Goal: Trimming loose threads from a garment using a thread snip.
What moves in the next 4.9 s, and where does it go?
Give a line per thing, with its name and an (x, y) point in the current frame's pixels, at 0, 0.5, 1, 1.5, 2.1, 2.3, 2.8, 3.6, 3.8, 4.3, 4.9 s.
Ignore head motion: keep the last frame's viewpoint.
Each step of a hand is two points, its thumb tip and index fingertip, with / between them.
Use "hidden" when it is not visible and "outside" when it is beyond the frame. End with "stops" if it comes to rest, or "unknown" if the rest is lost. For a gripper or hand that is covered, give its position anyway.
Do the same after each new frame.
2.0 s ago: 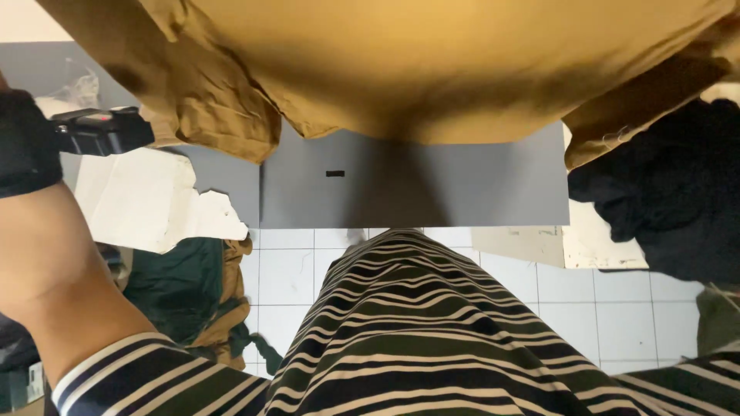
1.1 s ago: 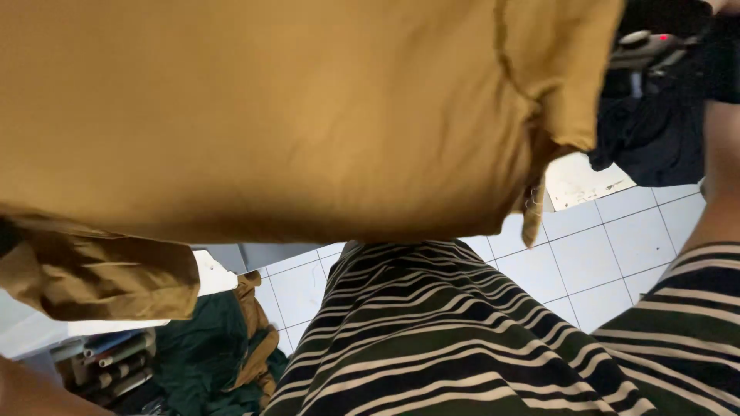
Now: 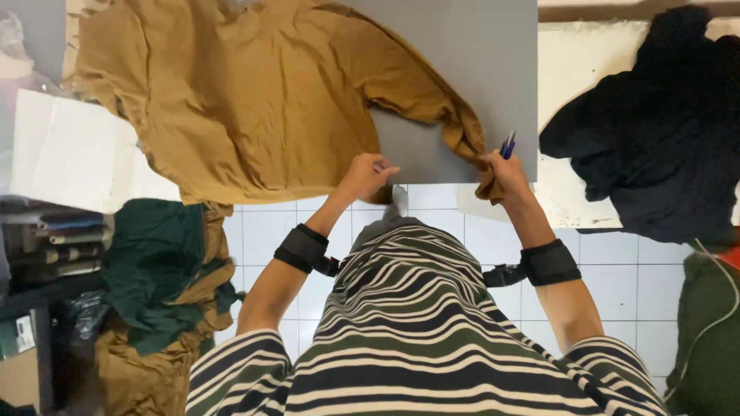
mustard long-sleeved shirt: (254, 104) (251, 117) (266, 132) (262, 127) (259, 124) (255, 124) (251, 125) (256, 138) (253, 140) (238, 141) (236, 135)
blue thread snip: (508, 146) (486, 137) (458, 138) (514, 143) (476, 134) (486, 131) (484, 131) (476, 188) (461, 162) (488, 121) (493, 97)
left hand: (398, 170)/(390, 171) (432, 149)/(434, 142) (421, 171)/(413, 137) (398, 160)/(402, 134) (407, 145)/(407, 145) (403, 146)/(405, 144) (414, 150)/(407, 137) (414, 123)/(417, 115) (420, 115)/(427, 106) (422, 97)/(436, 88) (439, 118)/(435, 89)
right hand: (483, 155)/(495, 160) (461, 153)/(481, 156) (447, 156)/(465, 151) (490, 161)/(519, 162) (461, 151)/(484, 149) (466, 151)/(492, 149) (462, 148)/(487, 146) (444, 208)/(477, 187) (434, 164)/(452, 153) (439, 137)/(472, 132) (449, 133)/(481, 118)

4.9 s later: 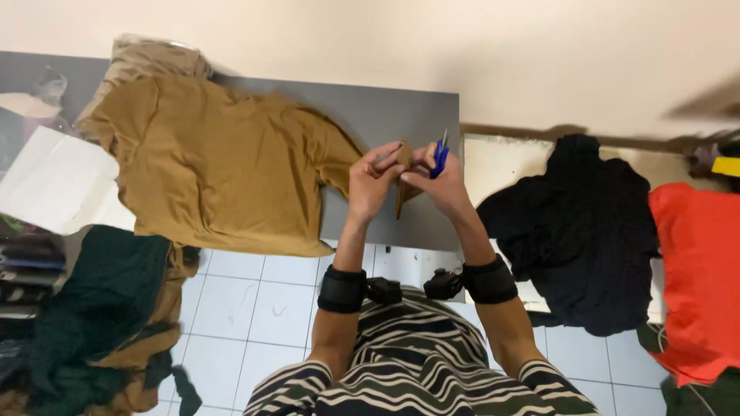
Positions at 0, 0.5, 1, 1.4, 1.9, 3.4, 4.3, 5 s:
mustard long-sleeved shirt: (225, 162) (221, 166) (221, 156) (226, 155) (226, 144) (219, 149) stops
blue thread snip: (441, 155) (442, 163) (439, 170) (454, 173) (443, 170) (454, 157) (444, 165) (451, 180)
left hand: (399, 170)/(397, 147) (395, 171)/(396, 163) (392, 187)/(393, 167) (377, 167)/(382, 162) (383, 169)/(387, 174) (365, 166)/(363, 156) (350, 163)/(344, 163) (358, 149)/(347, 150)
right hand: (406, 181)/(432, 171) (403, 180)/(428, 179) (395, 176)/(422, 180) (412, 180)/(433, 186) (418, 178)/(433, 186) (427, 178)/(447, 177) (421, 173)/(433, 178) (427, 176)/(438, 183)

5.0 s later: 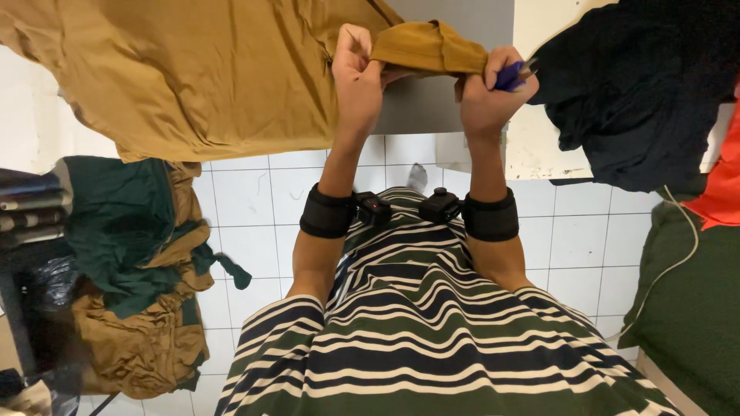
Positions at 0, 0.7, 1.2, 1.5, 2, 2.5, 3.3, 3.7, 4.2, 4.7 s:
mustard long-sleeved shirt: (202, 69) (198, 66) (193, 70) (193, 70) (193, 70) (207, 63) (192, 67) (179, 69) (187, 71) (189, 98)
blue thread snip: (513, 75) (485, 56) (542, 31) (564, 30) (543, 38) (644, 48) (463, 107) (544, 105) (599, 81) (483, 104)
left hand: (383, 42)/(368, 46) (364, 42)/(397, 48) (382, 47)/(381, 51) (381, 45)/(362, 63) (360, 39)/(367, 18) (411, 97)/(418, 73) (316, 82)/(308, 65) (299, 75)/(305, 69) (310, 75)/(308, 67) (288, 36)/(287, 45)
right hand: (478, 71)/(495, 81) (449, 51)/(473, 67) (480, 26)/(510, 53) (497, 21)/(525, 43) (470, 49)/(507, 57) (595, 33)/(608, 58) (464, 110)/(469, 104) (518, 97)/(536, 110) (540, 107)/(578, 113) (469, 117)/(486, 111)

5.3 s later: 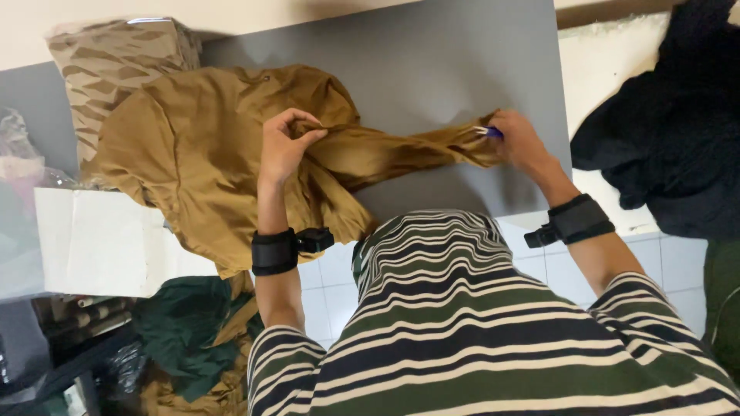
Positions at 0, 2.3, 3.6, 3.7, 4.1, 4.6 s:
mustard long-sleeved shirt: (243, 156) (296, 150) (402, 176) (392, 169) (386, 168) (397, 178)
blue thread snip: (489, 132) (653, 114) (528, 145) (518, 130) (394, 106) (358, 97)
left hand: (322, 136)/(316, 128) (340, 141)/(331, 135) (289, 174)/(263, 180) (290, 169)/(274, 186) (300, 144)/(303, 156) (345, 153)/(317, 114)
right hand: (494, 142)/(495, 134) (655, 132)/(649, 132) (544, 145)/(549, 145) (532, 141)/(534, 135) (388, 115)/(400, 109) (350, 127)/(375, 110)

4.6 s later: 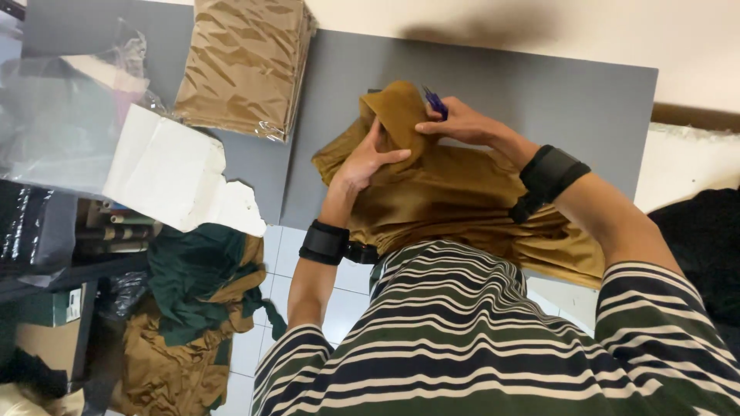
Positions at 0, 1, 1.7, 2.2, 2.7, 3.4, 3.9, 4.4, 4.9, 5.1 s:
mustard long-sleeved shirt: (445, 191) (448, 174) (455, 183) (462, 181) (461, 188) (461, 194) (459, 189) (461, 188) (466, 194) (465, 193)
blue thread snip: (435, 103) (529, 75) (543, 46) (555, 20) (510, 59) (522, 77) (583, 53) (603, 55) (621, 68) (616, 74)
left hand: (406, 150)/(388, 109) (356, 101)/(367, 71) (415, 77)/outside (398, 110)/(368, 56) (407, 106)/(431, 93) (401, 87)/(413, 81) (395, 80)/(413, 63) (410, 100)/(423, 99) (423, 109)/(420, 116) (416, 113)/(410, 121)
right hand: (418, 129)/(445, 120) (476, 103)/(512, 102) (459, 100)/(442, 112) (495, 53)/(529, 51) (455, 99)/(492, 95) (465, 115)/(500, 95) (505, 72)/(549, 81) (520, 83)/(562, 83) (537, 86)/(574, 94) (539, 93)/(572, 102)

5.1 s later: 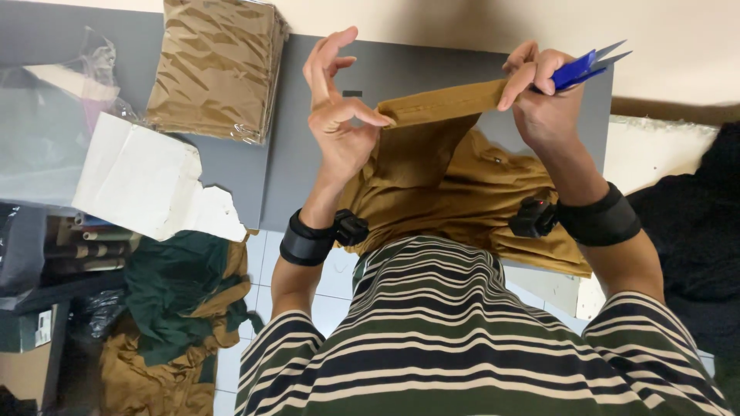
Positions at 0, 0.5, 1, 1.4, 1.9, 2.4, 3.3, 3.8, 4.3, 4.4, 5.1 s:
mustard long-sleeved shirt: (445, 191) (410, 177) (400, 166) (424, 159) (418, 164) (423, 139) (437, 97) (444, 104) (443, 126) (441, 127) (436, 123)
blue thread snip: (582, 68) (474, 127) (467, 207) (503, 204) (465, 191) (483, 209) (508, 97) (515, 212) (550, 195) (553, 194) (574, 191)
left hand: (392, 113)/(386, 121) (342, 105)/(326, 99) (266, 89)/(247, 77) (354, 195)/(353, 167) (353, 207)/(340, 172) (363, 212)/(344, 171) (385, 100)/(368, 62) (340, 177)/(334, 143) (340, 168)/(349, 152) (342, 163)/(346, 155) (475, 168)/(471, 158)
right hand: (511, 90)/(542, 97) (451, 143)/(478, 138) (471, 204)/(482, 200) (509, 215)/(517, 208) (480, 200)/(460, 176) (491, 217)/(478, 186) (509, 101)/(503, 67) (516, 211)/(515, 194) (533, 206)/(552, 190) (536, 202)/(551, 193) (545, 203)/(566, 204)

